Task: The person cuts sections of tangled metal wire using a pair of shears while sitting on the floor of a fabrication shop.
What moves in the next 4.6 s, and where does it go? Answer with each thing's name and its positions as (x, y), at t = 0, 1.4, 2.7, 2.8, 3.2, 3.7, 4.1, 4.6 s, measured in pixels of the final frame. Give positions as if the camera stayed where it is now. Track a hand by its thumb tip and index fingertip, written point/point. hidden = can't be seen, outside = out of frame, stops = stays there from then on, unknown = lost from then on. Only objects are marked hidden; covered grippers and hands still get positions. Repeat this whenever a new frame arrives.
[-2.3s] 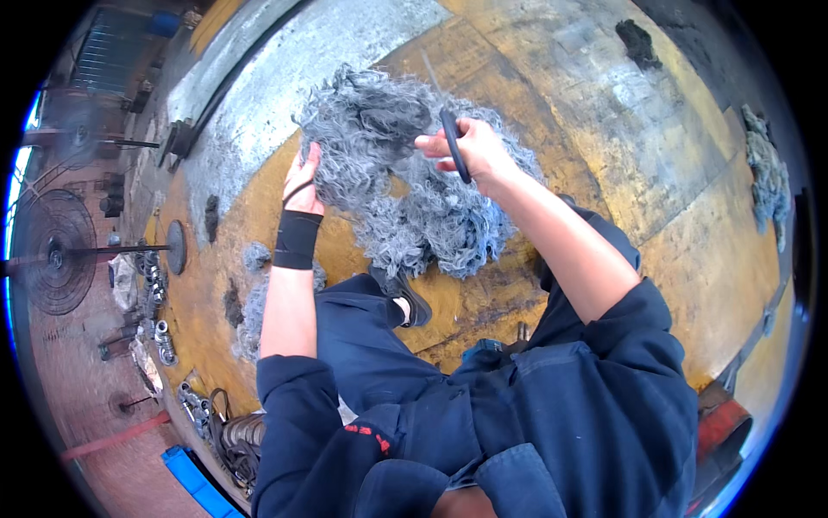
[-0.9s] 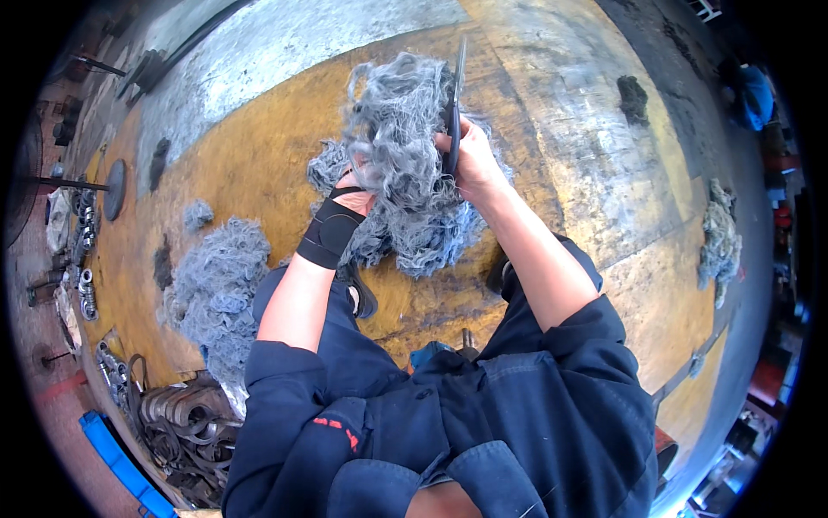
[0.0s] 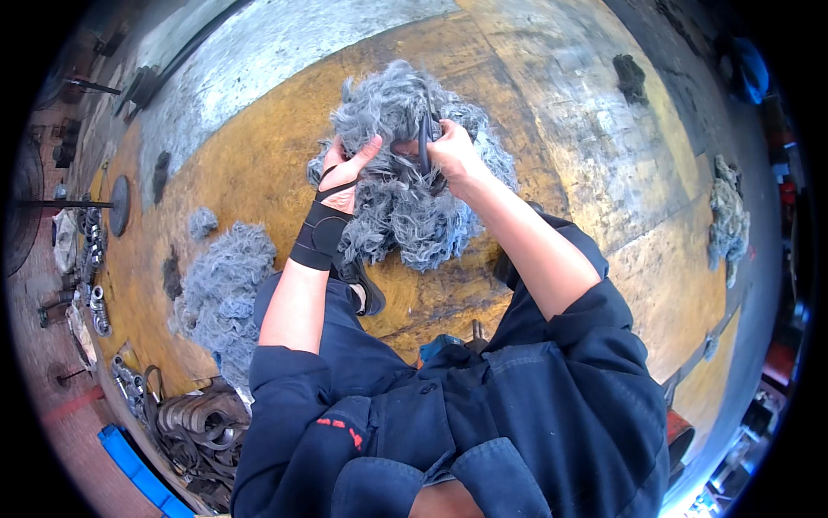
black-handled shears: (426, 127) (491, 122) (392, 124) (395, 112) (400, 125) (408, 143) (508, 123) (491, 111)
large tangled grey wire bundle: (411, 166) (405, 184) (425, 189) (422, 188) (413, 182) (403, 187) (409, 185) (391, 204)
small grey wire clump: hidden (237, 146) (356, 110) (346, 105) (299, 104) (253, 126) (197, 200) (200, 390)
left hand: (376, 140)/(368, 122) (197, 172)/(210, 152) (370, 124)/(387, 124) (358, 122)/(367, 108) (288, 123)/(327, 102) (249, 131)/(263, 120) (185, 205)/(194, 196) (186, 386)/(202, 393)
right hand: (401, 144)/(414, 136) (451, 140)/(473, 126) (383, 140)/(384, 138) (393, 128)/(405, 125) (375, 168)/(389, 139) (403, 175)/(417, 167) (498, 137)/(502, 138) (472, 124)/(483, 124)

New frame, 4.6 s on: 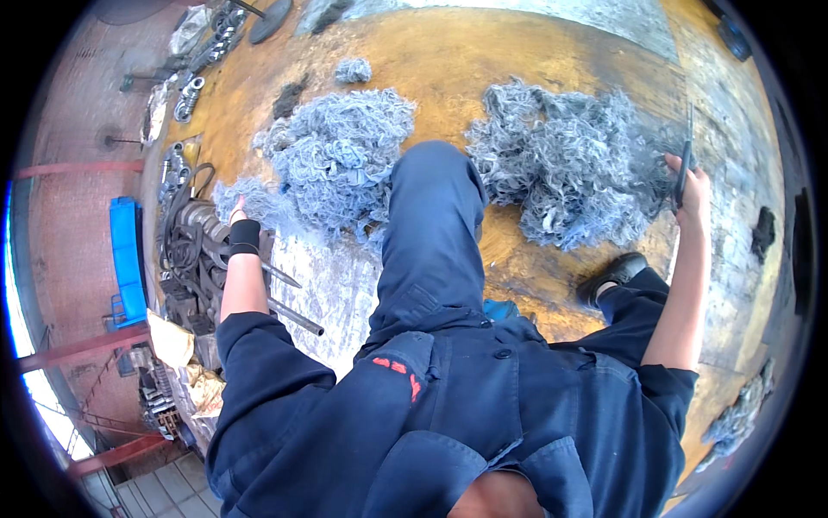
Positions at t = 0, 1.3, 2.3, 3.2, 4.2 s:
black-handled shears: (686, 158) (696, 159) (702, 142) (674, 132) (636, 148)
large tangled grey wire bundle: (567, 162) (595, 167) (635, 205) (635, 205) (587, 164)
small grey wire clump: hidden hidden (561, 14) (542, 62) hidden
left hand: (242, 190)/(250, 206) (548, 150)/(554, 136) outside (525, 48)/(530, 32) (546, 147)/(553, 150)
right hand: (669, 155)/(673, 162) (699, 143)/(687, 160) (691, 130)/(678, 140) (648, 145)/(650, 146) (618, 157)/(614, 150)

